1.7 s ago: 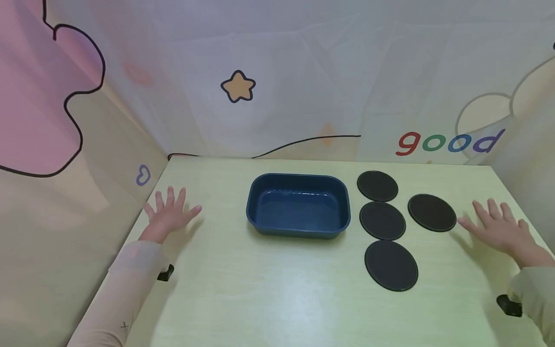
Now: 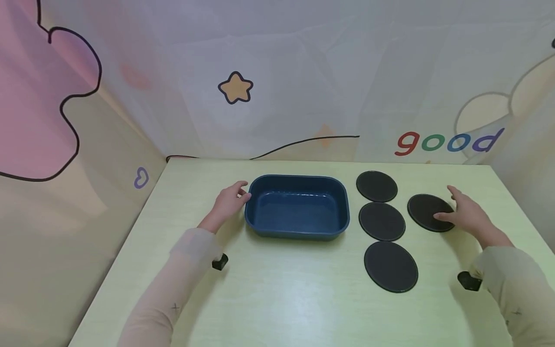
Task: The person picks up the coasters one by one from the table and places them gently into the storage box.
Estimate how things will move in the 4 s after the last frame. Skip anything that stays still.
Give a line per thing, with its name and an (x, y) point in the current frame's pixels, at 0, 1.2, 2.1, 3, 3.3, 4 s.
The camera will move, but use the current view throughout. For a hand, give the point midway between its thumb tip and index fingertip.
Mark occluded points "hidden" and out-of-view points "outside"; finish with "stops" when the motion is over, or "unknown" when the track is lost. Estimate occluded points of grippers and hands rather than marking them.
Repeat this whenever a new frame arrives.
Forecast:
round black coaster: (431, 213) (428, 213) (427, 213) (421, 197) (419, 190) (377, 182)
right hand: (431, 198) (431, 207) (432, 209) unknown

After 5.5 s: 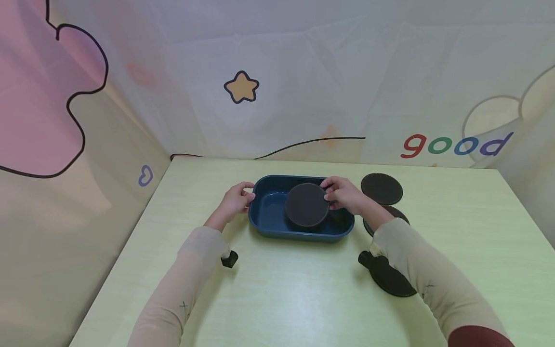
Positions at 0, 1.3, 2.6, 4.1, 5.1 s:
round black coaster: (387, 222) (387, 222) (387, 222) (387, 224) (392, 209)
right hand: (322, 191) (340, 188) (388, 200) (391, 212) (398, 191)

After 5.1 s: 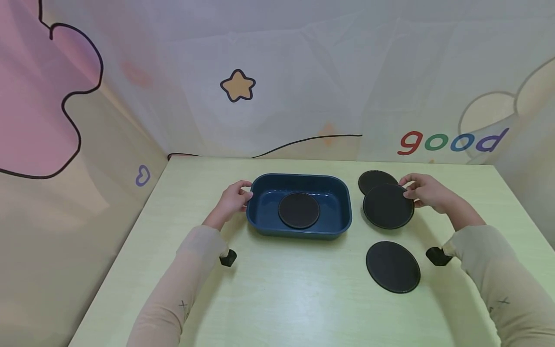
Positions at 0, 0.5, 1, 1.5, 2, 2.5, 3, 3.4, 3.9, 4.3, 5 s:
round black coaster: (388, 206) (375, 183) (343, 181) (317, 189) (302, 197) (299, 205) stops
right hand: (395, 188) (385, 169) (355, 167) (332, 175) (317, 184) (313, 192) (317, 193) (321, 190) (341, 198) (360, 208) (381, 229)

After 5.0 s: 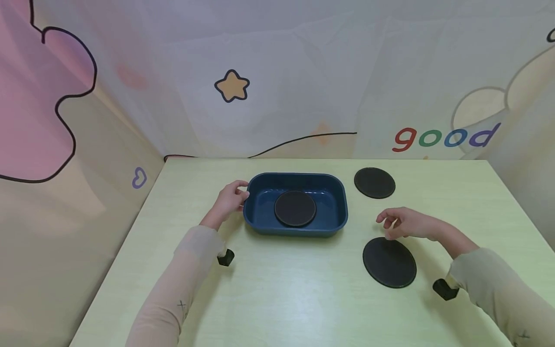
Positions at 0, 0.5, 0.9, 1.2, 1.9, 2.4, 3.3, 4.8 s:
round black coaster: (389, 262) (389, 262) (390, 262) (390, 262) (393, 260) (393, 253) (329, 206) (295, 204)
right hand: (377, 226) (379, 236) (380, 240) (381, 240) (387, 233) (391, 225) (343, 189) (312, 193)

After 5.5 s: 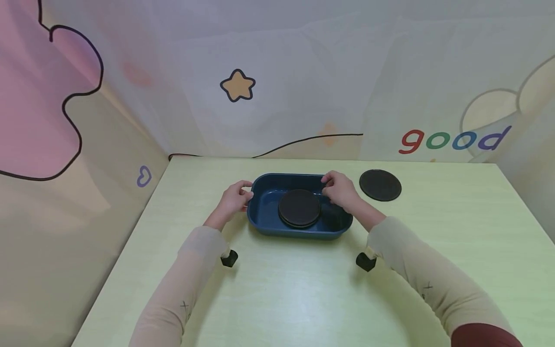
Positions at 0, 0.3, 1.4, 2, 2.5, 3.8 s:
round black coaster: (380, 185) (380, 185) (380, 185) (380, 185) (381, 194) (383, 205)
right hand: (323, 186) (336, 177) (374, 174) (377, 178) (378, 184) (383, 196)

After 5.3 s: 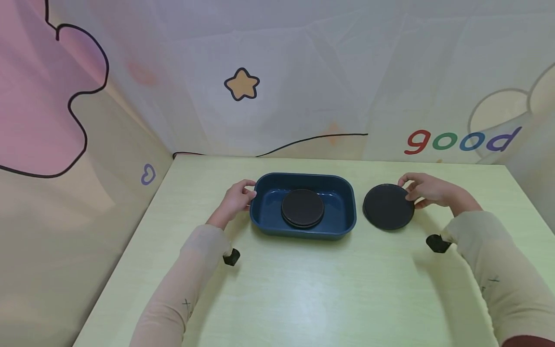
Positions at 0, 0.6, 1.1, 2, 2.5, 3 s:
round black coaster: (388, 206) (383, 177) (357, 176) (311, 195) (304, 202) (303, 205)
right hand: (396, 191) (396, 167) (371, 166) (327, 184) (320, 191) (319, 194)

